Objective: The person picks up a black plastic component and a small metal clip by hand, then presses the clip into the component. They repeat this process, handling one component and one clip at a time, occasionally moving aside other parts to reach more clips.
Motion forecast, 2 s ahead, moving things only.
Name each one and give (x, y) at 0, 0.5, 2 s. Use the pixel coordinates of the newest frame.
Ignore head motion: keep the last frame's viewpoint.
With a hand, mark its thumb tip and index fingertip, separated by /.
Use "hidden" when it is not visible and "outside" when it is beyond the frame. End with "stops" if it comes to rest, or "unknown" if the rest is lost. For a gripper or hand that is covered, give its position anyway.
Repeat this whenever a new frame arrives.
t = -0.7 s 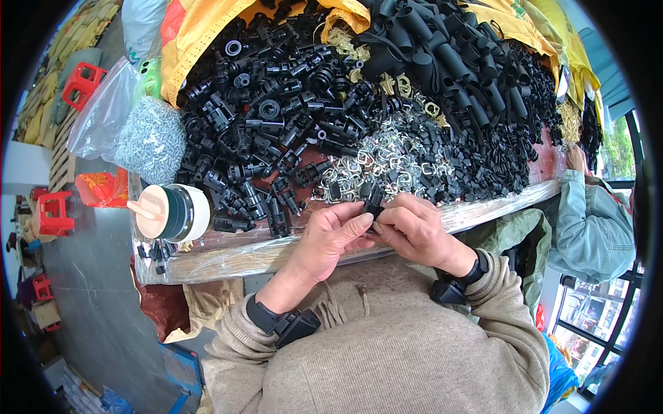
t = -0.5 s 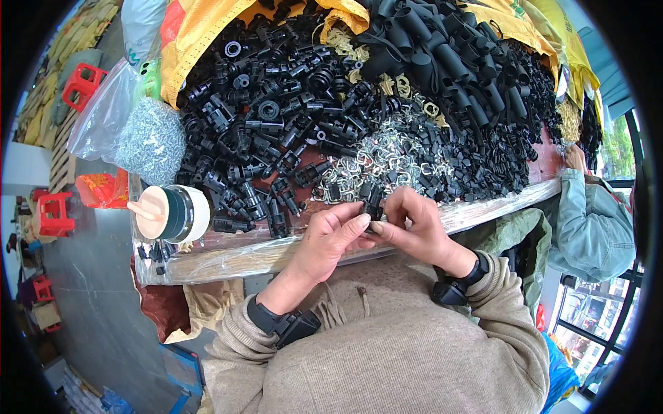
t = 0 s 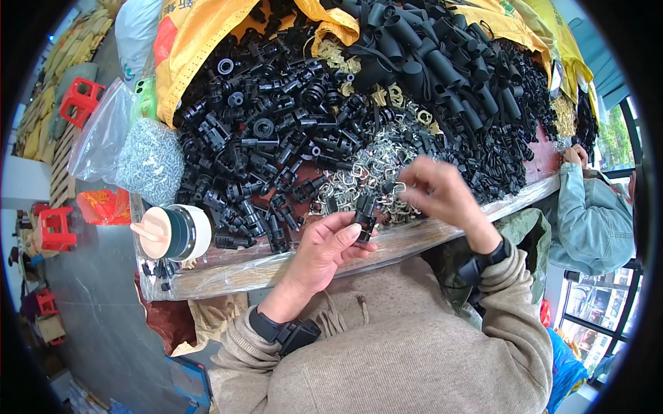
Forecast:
small brass-colored metal clip: hidden (431, 125) (366, 238)
left hand: (354, 226)/(368, 216) (352, 227)/(367, 216) (343, 238)/(354, 216)
right hand: (401, 199)/(405, 186) (434, 135)/(436, 133) (376, 241)/(375, 230)

